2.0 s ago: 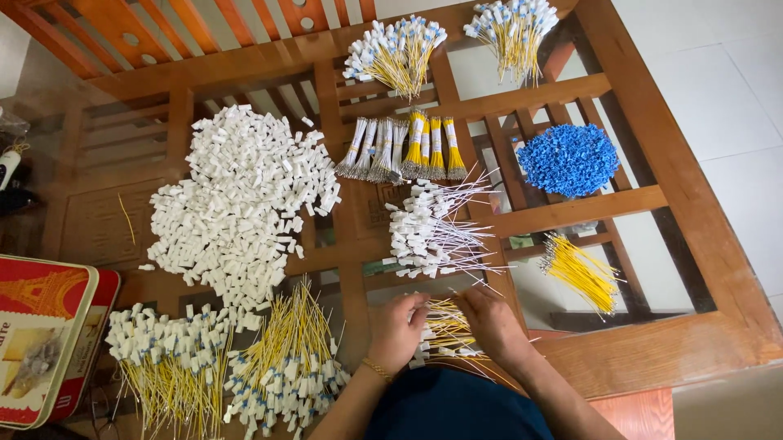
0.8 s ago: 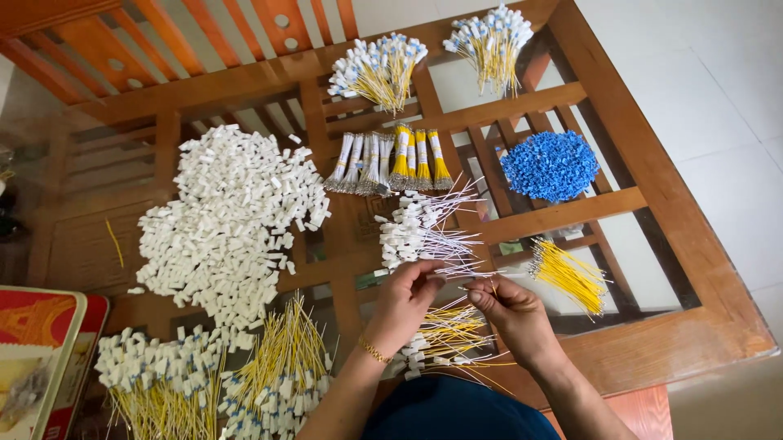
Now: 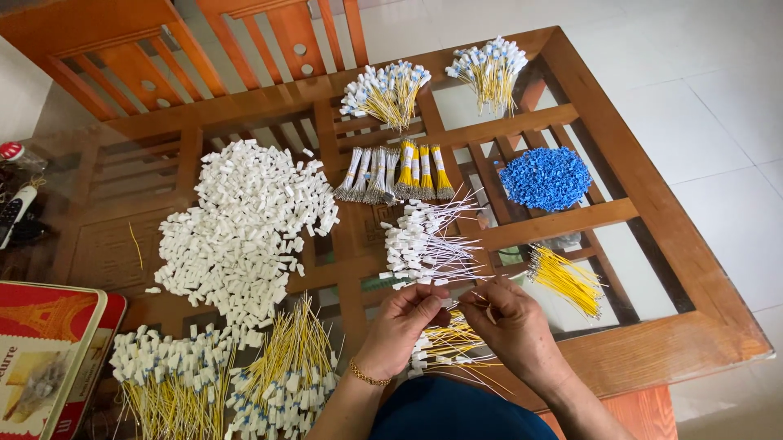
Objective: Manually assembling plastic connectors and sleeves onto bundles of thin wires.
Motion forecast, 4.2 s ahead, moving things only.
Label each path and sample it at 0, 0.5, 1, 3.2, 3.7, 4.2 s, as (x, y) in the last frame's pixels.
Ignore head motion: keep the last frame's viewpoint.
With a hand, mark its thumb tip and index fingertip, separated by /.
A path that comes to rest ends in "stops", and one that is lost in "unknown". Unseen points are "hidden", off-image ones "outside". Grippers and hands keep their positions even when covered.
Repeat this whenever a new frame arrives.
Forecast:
white wire with connector: (445, 304) (446, 304) (447, 305) (454, 302) (459, 297) (463, 299)
left hand: (438, 304)/(446, 297) (435, 303)/(445, 297) (438, 304)/(446, 298) (453, 323)/(457, 320) (458, 329)/(461, 325) (449, 330)/(452, 324)

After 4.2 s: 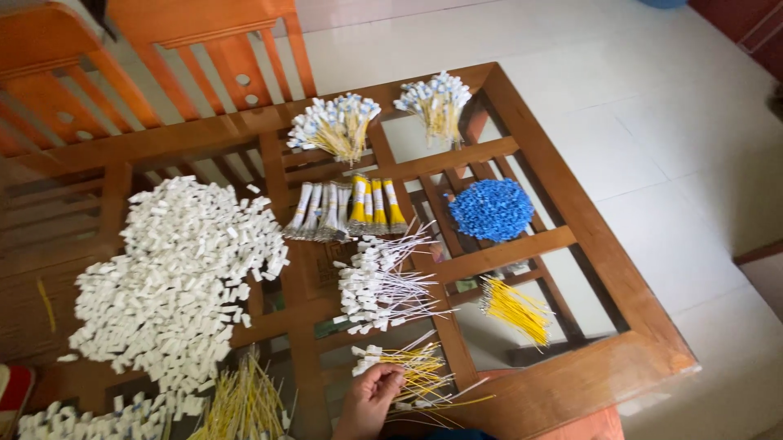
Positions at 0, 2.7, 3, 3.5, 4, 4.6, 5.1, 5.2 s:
white wire with connector: (414, 343) (424, 343) (419, 331) (366, 347) hidden hidden hidden hidden
white wire with connector: hidden hidden hidden hidden (409, 317) (403, 356) (399, 374) (400, 375)
single yellow wire: hidden hidden hidden hidden (441, 350) (415, 356) (412, 374) (412, 375)
left hand: (401, 380)/(404, 372) (417, 361)/(420, 355) (415, 355)/(420, 344) (360, 339)/(357, 329) (394, 319)/(389, 325) (393, 368)/(396, 351) (399, 385)/(401, 366) (396, 386)/(397, 366)

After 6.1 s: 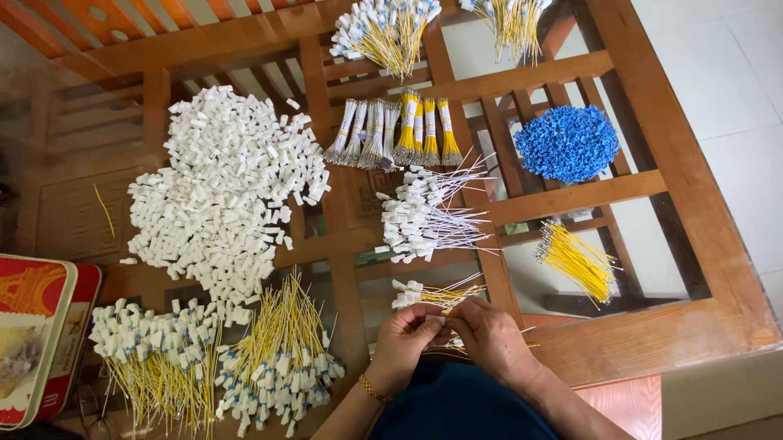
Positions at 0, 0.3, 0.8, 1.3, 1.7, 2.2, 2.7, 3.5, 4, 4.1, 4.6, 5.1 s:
small bunch of yellow wires: hidden hidden (566, 249) (594, 210) (610, 203) (701, 197) (497, 255) (471, 276) (474, 279) (472, 280) (469, 283) (462, 287)
white wire with connector: hidden hidden (430, 251) (429, 246) (433, 251) (450, 270) (461, 282) (440, 289) (437, 287) (439, 287) (442, 289) (441, 295)
left hand: (438, 324)/(441, 312) (438, 321)/(438, 312) (422, 260)/(426, 246) (425, 251)/(424, 246) (423, 257)/(429, 246) (438, 279)/(437, 262) (453, 290)/(454, 272) (446, 288)/(446, 283) (441, 290)/(444, 274) (439, 289)/(444, 272) (441, 291)/(445, 275) (445, 295)/(450, 283)
right hand: (456, 322)/(456, 325) (467, 307)/(462, 300) (560, 249)/(570, 247) (592, 221)/(600, 215) (606, 212)/(605, 211) (687, 199)/(686, 199) (487, 276)/(483, 266) (464, 296)/(464, 303) (468, 291)/(474, 281) (467, 293)/(473, 288) (461, 299)/(470, 292) (458, 304)/(463, 296)

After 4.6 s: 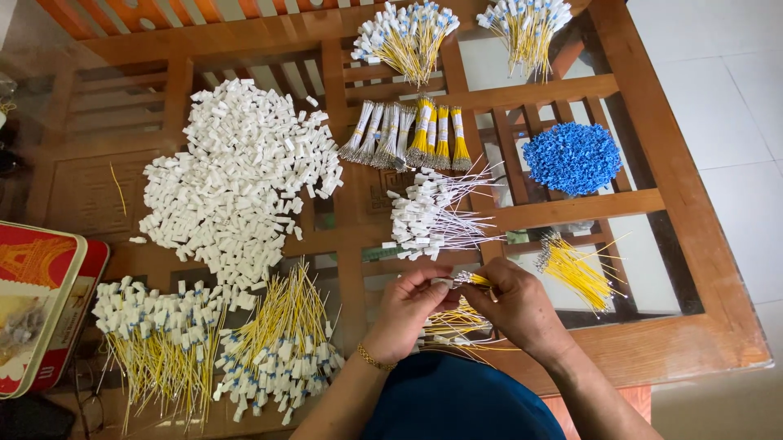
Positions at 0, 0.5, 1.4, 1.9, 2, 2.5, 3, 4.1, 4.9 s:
small bunch of yellow wires: (473, 279) (466, 282) (549, 238) (501, 255) (498, 254) (479, 270) (493, 269) (490, 274) (474, 277)
white wire with connector: hidden hidden hidden hidden (432, 226) (449, 267) (458, 271) (458, 280) (454, 284)
left hand: (445, 285)/(450, 271) (449, 290)/(454, 279) (426, 272)/(428, 266) (425, 237)/(428, 233) (431, 232)/(435, 227) (458, 271)/(459, 269) (456, 280)/(461, 279) (450, 276)/(459, 271) (448, 282)/(453, 280)
right hand: (465, 294)/(473, 288) (461, 298)/(467, 291) (546, 247)/(534, 258) (495, 265)/(494, 272) (490, 265)/(491, 274) (468, 286)/(477, 286) (471, 286)/(474, 288) (475, 291)/(483, 293) (470, 290)/(479, 299)

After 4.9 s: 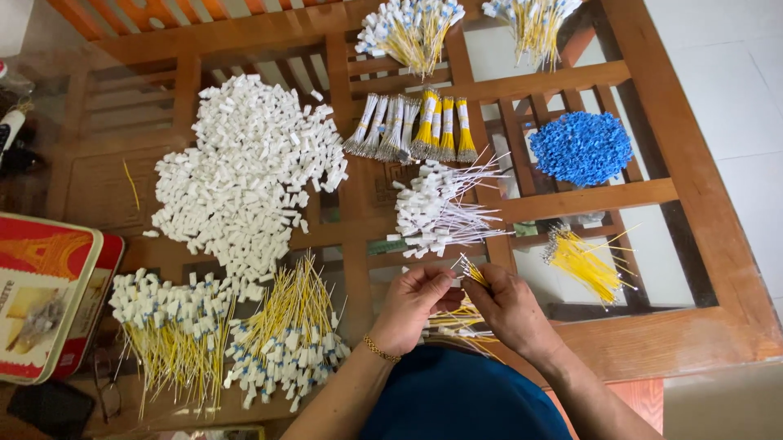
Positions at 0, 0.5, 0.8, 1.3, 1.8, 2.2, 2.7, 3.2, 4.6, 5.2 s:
small bunch of yellow wires: (472, 273) (601, 247) (540, 295) (486, 363) (490, 338) (486, 284) (505, 272) (500, 272) (559, 251) (532, 276)
white wire with connector: (453, 280) (429, 284) hidden hidden hidden hidden hidden hidden hidden hidden
white wire with connector: hidden hidden hidden hidden (435, 234) (462, 276) (481, 281) (468, 283) (426, 291) hidden
left hand: (446, 278)/(451, 276) (424, 287)/(424, 282) (454, 248)/(456, 238) (463, 248)/(457, 246) (435, 240)/(438, 236) (462, 285)/(465, 280) (476, 283)/(478, 274) (458, 281)/(461, 273) (430, 308)/(429, 303) (415, 232)/(415, 224)
right hand: (468, 285)/(477, 294) (586, 262)/(574, 255) (533, 306)/(531, 311) (482, 374)/(488, 382) (482, 348)/(489, 345) (472, 301)/(478, 302) (487, 287)/(489, 291) (493, 285)/(495, 276) (549, 265)/(535, 260) (527, 283)/(520, 288)

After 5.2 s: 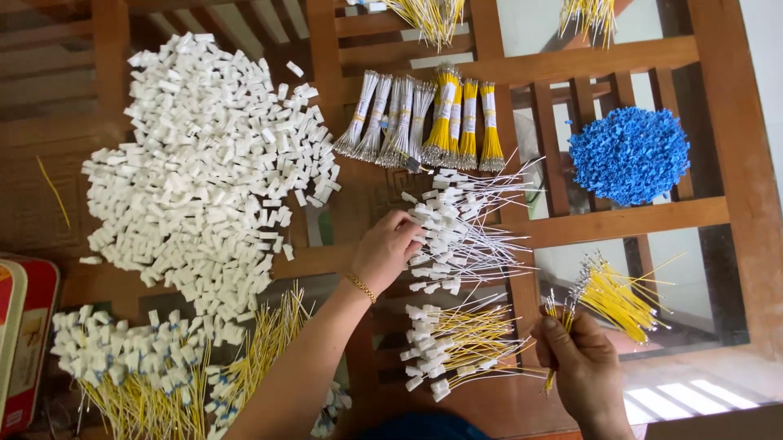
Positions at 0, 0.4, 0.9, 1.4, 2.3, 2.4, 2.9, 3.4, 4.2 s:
small bunch of yellow wires: (559, 315) (515, 306) (501, 354) (539, 426) (502, 406) (493, 397) (612, 306) (561, 319) (538, 338)
white wire with connector: (418, 231) (433, 280) (478, 377) (506, 429) (488, 422) (479, 407) hidden hidden hidden
left hand: (415, 242)/(416, 234) (427, 285)/(431, 276) (473, 388)/(476, 376) outside/(498, 420) (487, 427)/(487, 418) (474, 409)/(476, 403) (428, 294)/(429, 283) (423, 260)/(421, 245) (424, 256)/(433, 253)
right hand: (551, 324)/(542, 328) (498, 321)/(495, 313) (493, 375)/(494, 373) outside (512, 431)/(512, 425) (502, 419)/(507, 416) (602, 320)/(599, 324) (565, 333)/(547, 322) (533, 351)/(523, 349)

